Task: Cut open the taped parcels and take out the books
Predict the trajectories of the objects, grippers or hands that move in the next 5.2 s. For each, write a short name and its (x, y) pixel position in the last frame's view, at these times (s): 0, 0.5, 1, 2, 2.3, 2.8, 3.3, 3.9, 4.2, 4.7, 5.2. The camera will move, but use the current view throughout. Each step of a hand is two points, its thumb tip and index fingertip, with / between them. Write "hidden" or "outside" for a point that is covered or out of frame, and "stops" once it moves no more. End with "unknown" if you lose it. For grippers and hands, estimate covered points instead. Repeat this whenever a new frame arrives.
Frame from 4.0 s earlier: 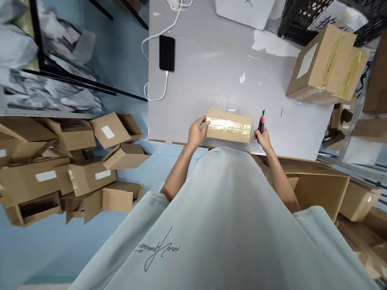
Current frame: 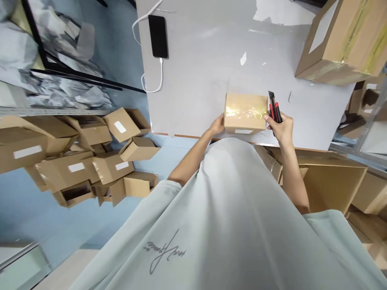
small taped cardboard box: (246, 113) (246, 123) (238, 110) (242, 114) (242, 113) (242, 109) (241, 108) (240, 110) (241, 110) (244, 110) (234, 112)
red and black utility knife: (275, 110) (273, 122) (257, 123) (226, 125) (227, 134) (269, 128) (265, 116) (263, 119) (264, 121) (280, 127) (262, 115)
right hand: (263, 115)/(267, 118) (263, 124)/(269, 131) unknown

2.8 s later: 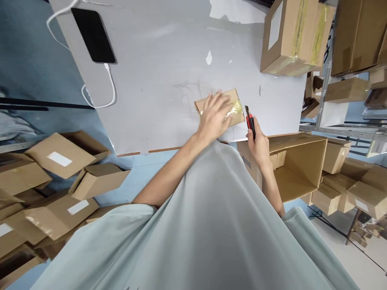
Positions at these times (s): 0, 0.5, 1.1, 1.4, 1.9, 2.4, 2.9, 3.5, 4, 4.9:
small taped cardboard box: (221, 110) (220, 109) (220, 111) (220, 111) (224, 110) (213, 113) (206, 114) (206, 119) (206, 121) (209, 122)
red and black utility knife: (250, 123) (244, 113) (243, 116) (244, 117) (260, 121) (239, 112) (234, 111) (203, 127) (200, 124) (262, 111)
left hand: (234, 114)/(234, 102) (239, 117)/(242, 107) (237, 115)/(242, 107) (237, 114)/(242, 108) (235, 115)/(232, 100) (206, 123)/(191, 101) (186, 125)/(181, 115) (194, 134)/(190, 116) (195, 134)/(191, 116) (194, 134)/(186, 117)
right hand: (250, 130)/(252, 116) (242, 119)/(245, 105) (242, 130)/(247, 110) (249, 131)/(249, 114) (259, 126)/(259, 119) (234, 109)/(235, 116) (230, 115)/(228, 111) (203, 131)/(201, 122) (200, 127)/(201, 122) (258, 115)/(261, 115)

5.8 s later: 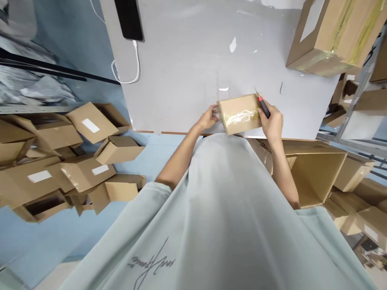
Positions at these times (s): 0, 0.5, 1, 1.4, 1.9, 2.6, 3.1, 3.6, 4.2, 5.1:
small taped cardboard box: (240, 114) (238, 109) (239, 110) (240, 112) (241, 111) (241, 108) (240, 109) (241, 113) (241, 110) (223, 111)
red and black utility knife: (264, 106) (240, 114) (217, 121) (214, 126) (227, 141) (274, 123) (266, 116) (264, 125) (282, 124) (263, 130)
right hand: (259, 107)/(259, 100) (245, 122)/(251, 108) (226, 128)/(231, 114) (225, 136)/(230, 123) (232, 150)/(231, 135) (266, 130)/(268, 117) (255, 129)/(263, 113) (258, 143)/(266, 127) (276, 131)/(282, 125) (243, 112)/(239, 112)

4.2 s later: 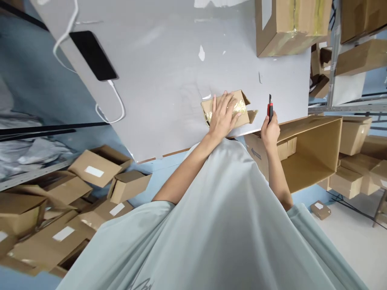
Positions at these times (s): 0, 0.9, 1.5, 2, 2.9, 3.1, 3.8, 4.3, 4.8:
small taped cardboard box: (227, 110) (212, 116) (216, 109) (215, 110) (218, 113) stops
red and black utility knife: (270, 110) (253, 109) stops
short wide piece of yellowish tape: hidden (217, 115) (225, 106) (225, 106) (230, 109) (230, 109) (229, 109) (220, 113) (219, 114)
left hand: (241, 113)/(240, 101) (217, 123)/(209, 112) (235, 116)/(223, 96) (236, 115)/(225, 94) (239, 117)/(228, 95) (239, 118)/(229, 97) (235, 125)/(225, 95) (229, 131)/(216, 98) (226, 135)/(213, 100)
right hand: (266, 119)/(271, 111) (231, 111)/(228, 112) (236, 102)/(232, 101) (228, 103)/(227, 100) (228, 100)/(230, 101) (229, 100)/(231, 101) (230, 104)/(232, 103) (232, 111)/(229, 113) (232, 112)/(230, 117)

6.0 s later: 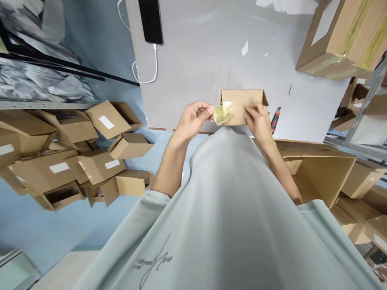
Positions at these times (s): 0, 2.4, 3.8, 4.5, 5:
short wide piece of yellowish tape: (223, 113) (188, 91) stops
left hand: (221, 106)/(213, 113) (222, 105)/(221, 103) (219, 117)/(223, 119) (222, 118)/(220, 118) (218, 118)/(219, 117)
right hand: (246, 114)/(241, 109) (265, 107)/(265, 111) (216, 116)/(219, 119) (218, 115)/(221, 120) (229, 112)/(233, 118)

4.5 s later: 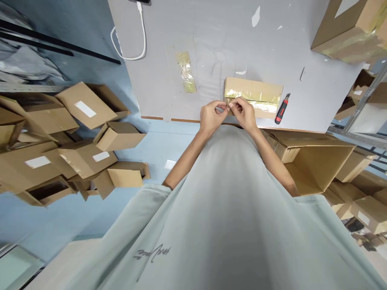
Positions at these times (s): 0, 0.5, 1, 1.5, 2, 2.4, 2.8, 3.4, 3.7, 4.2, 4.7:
long narrow strip of yellowish tape: (257, 106) (256, 104) (266, 103) (346, 117) (275, 87) (195, 81) (194, 65) stops
left hand: (231, 106)/(227, 106) (224, 106)/(225, 105) (224, 100)/(222, 102) (221, 103)/(219, 100) (243, 72)/(239, 81) (197, 79)/(186, 72) (229, 84)/(229, 83) (227, 90)/(229, 91) (235, 88)/(236, 90) (224, 79)/(222, 86) (229, 85)/(225, 89)
right hand: (228, 103)/(229, 108) (241, 100)/(242, 106) (282, 101)/(282, 108) (353, 116)/(346, 123) (291, 99)/(283, 106) (239, 107)/(237, 108) (229, 88)/(229, 79) (230, 91)/(228, 86) (234, 88)/(228, 87) (222, 86)/(223, 90) (226, 92)/(223, 94)

